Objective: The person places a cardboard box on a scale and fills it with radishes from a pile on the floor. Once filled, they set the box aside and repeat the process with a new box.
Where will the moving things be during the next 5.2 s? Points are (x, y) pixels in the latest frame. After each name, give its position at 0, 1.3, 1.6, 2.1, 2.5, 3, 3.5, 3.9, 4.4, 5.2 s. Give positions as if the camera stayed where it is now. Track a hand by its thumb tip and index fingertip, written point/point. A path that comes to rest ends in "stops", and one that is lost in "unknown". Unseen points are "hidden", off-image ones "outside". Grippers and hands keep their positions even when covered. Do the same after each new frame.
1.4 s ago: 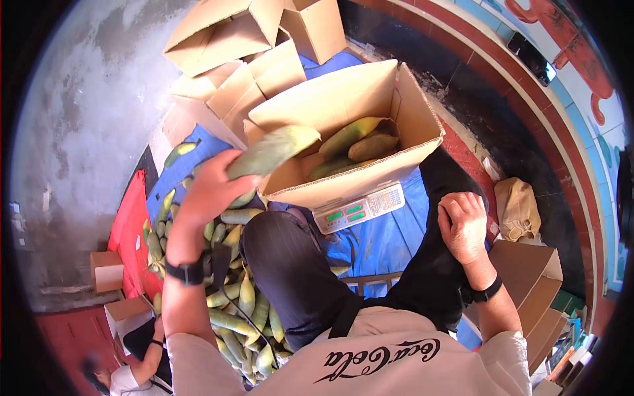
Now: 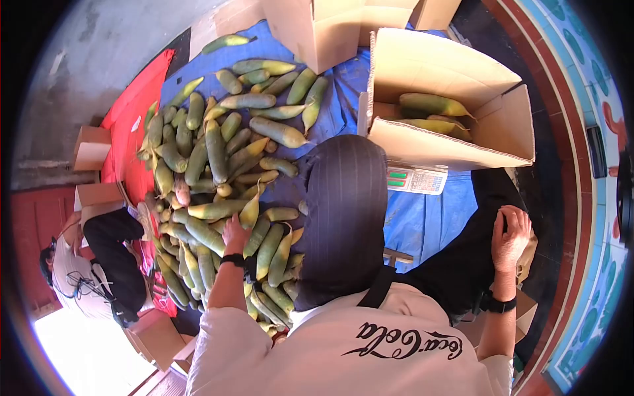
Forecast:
green radish with thin root: (218, 209) (165, 81) (397, 26) (420, 105) (410, 106) stops
left hand: (251, 230)/(235, 214) (36, 121)/(51, 138) unknown
right hand: (503, 213)/(504, 212) (509, 224)/(514, 221) (511, 229)/(516, 228) (507, 232)/(514, 230) (512, 230)/(517, 229) (510, 219)/(511, 216) (506, 215)/(509, 211) (510, 220)/(512, 216) stops

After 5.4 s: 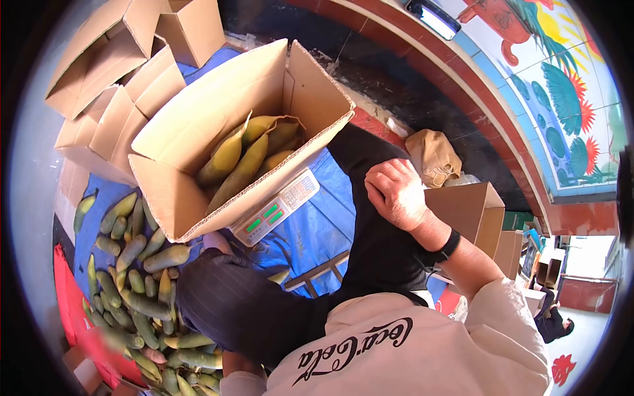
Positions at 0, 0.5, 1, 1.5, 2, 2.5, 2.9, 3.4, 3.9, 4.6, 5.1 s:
long green radish: hidden hidden hidden (107, 237) (251, 146) hidden hidden hidden (259, 167) stops
left hand: (232, 297)/(229, 298) (237, 308)/(235, 310) (226, 345)/(223, 349) (102, 315)/(116, 304) (220, 165)/(203, 155) (152, 286)/(149, 271) (165, 315)/(170, 307) (147, 317)/(151, 312) (192, 320)/(196, 321) (224, 323)/(213, 313) (194, 312)/(182, 306)

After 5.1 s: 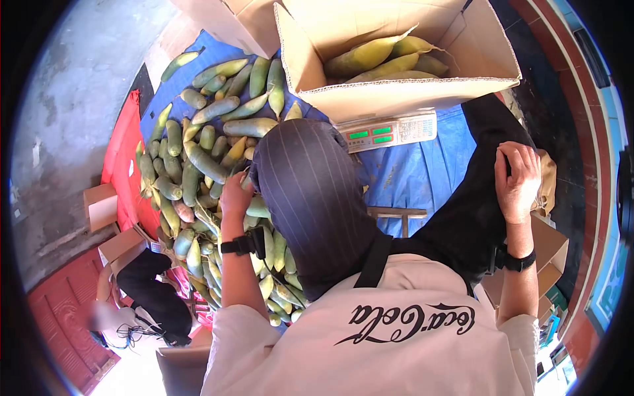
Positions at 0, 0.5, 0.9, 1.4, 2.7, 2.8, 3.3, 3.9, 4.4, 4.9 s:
empty cardboard box: (545, 252) (545, 252) (545, 252) (545, 252) (545, 252) (545, 252) (545, 252) (545, 252) (520, 269) (507, 306)
empty cardboard box: (540, 323) (540, 323) (540, 323) (540, 323) (540, 323) (540, 323) (540, 323) (540, 323) (528, 335) (527, 339)
thick green radish: hidden hidden (251, 237) (247, 55) (406, 59) stops
left hand: (254, 186)/(244, 175) (265, 211)/(257, 194) (259, 251)/(243, 240) (228, 140)/(215, 95) (230, 160)/(237, 155) (232, 162)/(240, 156) (227, 159)/(233, 144) (302, 161)/(288, 128) (316, 150)/(296, 122) (320, 141)/(300, 120)
right hand: (503, 153)/(505, 150) (505, 153)/(508, 151) (508, 154)/(511, 154) (510, 164)/(516, 162) (511, 160)/(515, 160) (509, 158)/(513, 158) (514, 160)/(517, 159) (555, 274)/(559, 274) (523, 300)/(529, 303) (511, 338)/(522, 339)

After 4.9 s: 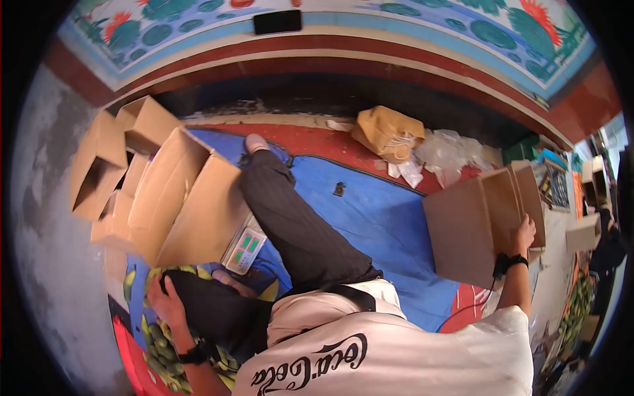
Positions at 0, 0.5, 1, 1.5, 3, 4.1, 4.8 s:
empty cardboard box: (474, 226) (467, 229) (434, 202) (387, 183) (61, 143) (77, 170) (79, 173)
empty cardboard box: (527, 210) (522, 210) (494, 157) (425, 105) hidden (43, 153) hidden
left hand: (166, 279)/(157, 276) (164, 281)/(157, 277) (161, 288)/(157, 286) (160, 295)/(154, 292) (152, 289)/(145, 286) (148, 297)/(140, 292) (156, 298)/(150, 297)
right hand: (516, 230)/(526, 215) (505, 226)/(506, 223) (482, 189)/(486, 178) (438, 158)/(443, 141) (43, 112)/(38, 110) (59, 158)/(50, 156) unknown

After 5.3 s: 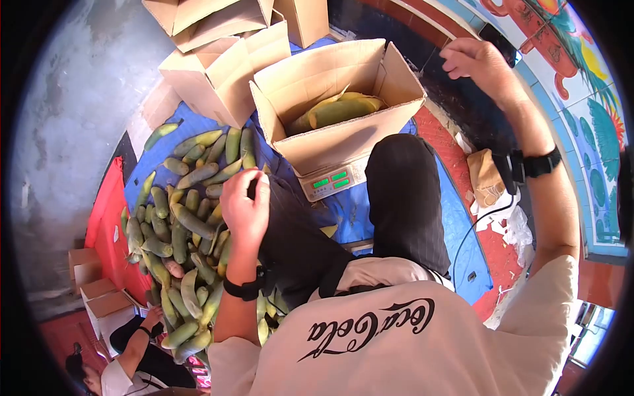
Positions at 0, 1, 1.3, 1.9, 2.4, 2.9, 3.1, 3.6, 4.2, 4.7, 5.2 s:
cardboard box with radishes: (337, 107) (337, 100) (375, 97) (488, 235) (499, 264) (502, 252) (502, 252) (492, 262) (492, 314) hidden hidden
left hand: (263, 180)/(257, 175) (266, 116)/(262, 127) (299, 83)/(295, 92) (465, 203)/(456, 201) (488, 181)/(478, 183) (286, 135)/(286, 140) (273, 194)/(270, 184) (297, 190)/(292, 175) (305, 176)/(299, 168) (327, 153)/(313, 152) (295, 7)/(335, 18)
right hand: (447, 55)/(442, 53) (411, 79)/(406, 78) (453, 103)/(452, 105) (516, 269)/(516, 270) (533, 273)/(532, 272) (544, 139)/(538, 135) (456, 173)/(456, 175) (451, 223)/(451, 222) (469, 301)/(471, 302) (514, 167)/(508, 165) outside

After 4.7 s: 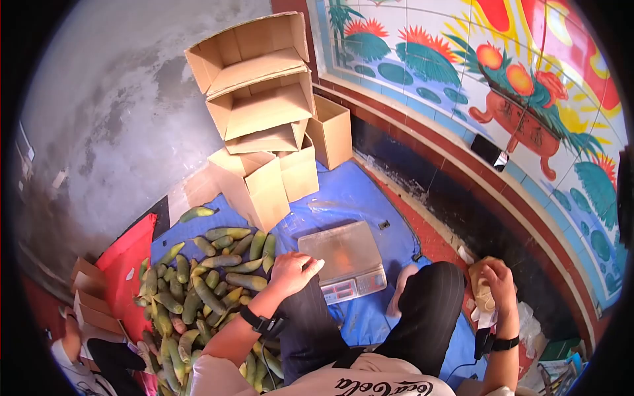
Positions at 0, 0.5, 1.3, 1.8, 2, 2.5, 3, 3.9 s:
empty cardboard box: (250, 51) (250, 51) (251, 57) (266, 41) (320, 38) (378, 132) (339, 210) (342, 228)
left hand: (320, 263)/(311, 262) (303, 161)/(327, 170) (293, 183)/(313, 190) (282, 185)/(300, 193) (265, 185)/(284, 190) (265, 188)/(281, 191) (256, 207)/(274, 212) (282, 235)/(280, 232)
right hand: (485, 269)/(482, 268) (382, 124)/(376, 128) (296, 48)/(304, 50) (326, 16)/(329, 21) (405, 6)/(408, 11) (504, 105)/(500, 124) (423, 186)/(421, 197) (402, 211)/(404, 214)

